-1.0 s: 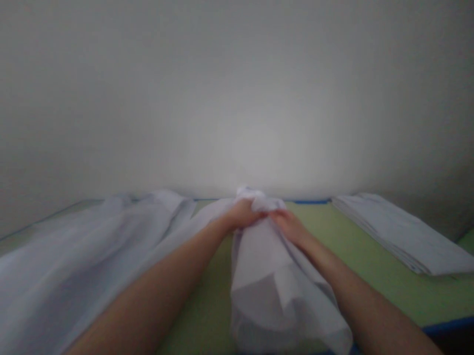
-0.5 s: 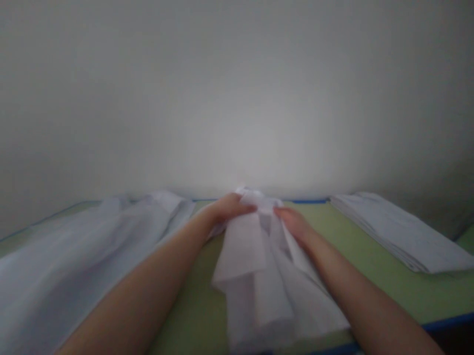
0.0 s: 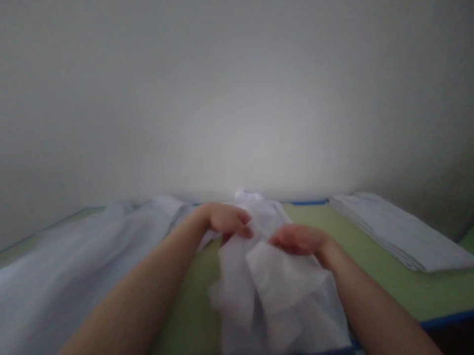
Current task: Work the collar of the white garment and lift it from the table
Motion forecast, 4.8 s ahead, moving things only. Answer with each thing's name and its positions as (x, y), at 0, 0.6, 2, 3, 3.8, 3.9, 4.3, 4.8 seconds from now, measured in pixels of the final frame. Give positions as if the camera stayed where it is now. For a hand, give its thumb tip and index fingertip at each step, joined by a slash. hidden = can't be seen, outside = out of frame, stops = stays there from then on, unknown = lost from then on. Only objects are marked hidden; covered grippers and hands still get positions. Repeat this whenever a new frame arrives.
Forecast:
white collared long-sleeved shirt: (268, 268) (265, 266) (252, 248) (265, 265) outside outside outside outside
right hand: (277, 235)/(268, 249) (282, 217)/(282, 213) (279, 196)/(277, 200) (288, 198)/(279, 198) (394, 217)/(381, 209) (418, 210)/(388, 200) (453, 245)/(374, 205) outside/(395, 326)

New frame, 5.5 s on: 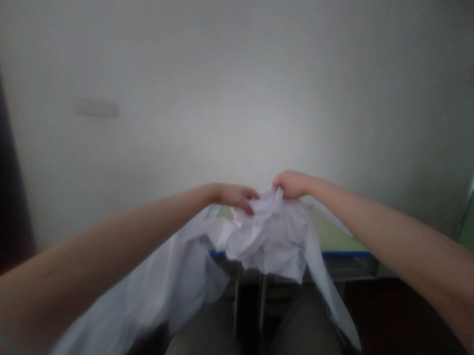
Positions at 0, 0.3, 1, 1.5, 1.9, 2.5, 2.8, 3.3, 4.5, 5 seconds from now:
white collared long-sleeved shirt: (268, 235) (266, 230) (263, 221) (267, 219) (268, 218) (268, 222) (266, 227) (266, 226) (276, 217) (279, 213)
left hand: (248, 218)/(261, 203) (241, 202)/(242, 204) (232, 169)/(234, 164) (241, 190)/(242, 185) (241, 181)/(239, 174) (241, 184)/(247, 172) (242, 192)/(246, 184) unknown
right hand: (282, 197)/(279, 196) (289, 194)/(284, 192) (284, 191)/(283, 187) (288, 177)/(288, 175) (288, 177)/(287, 176) (290, 186)/(280, 181) (291, 204)/(282, 194) (282, 193)/(288, 196) unknown

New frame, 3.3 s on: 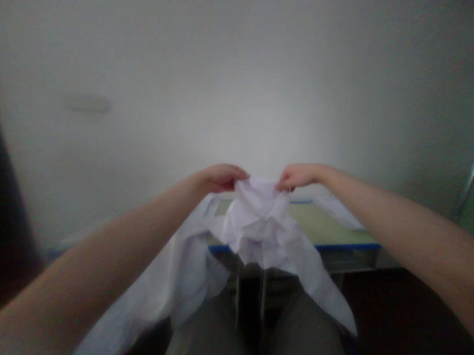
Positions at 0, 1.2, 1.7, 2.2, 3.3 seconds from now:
white collared long-sleeved shirt: (262, 225) (272, 216) (275, 212) (274, 202) (266, 205)

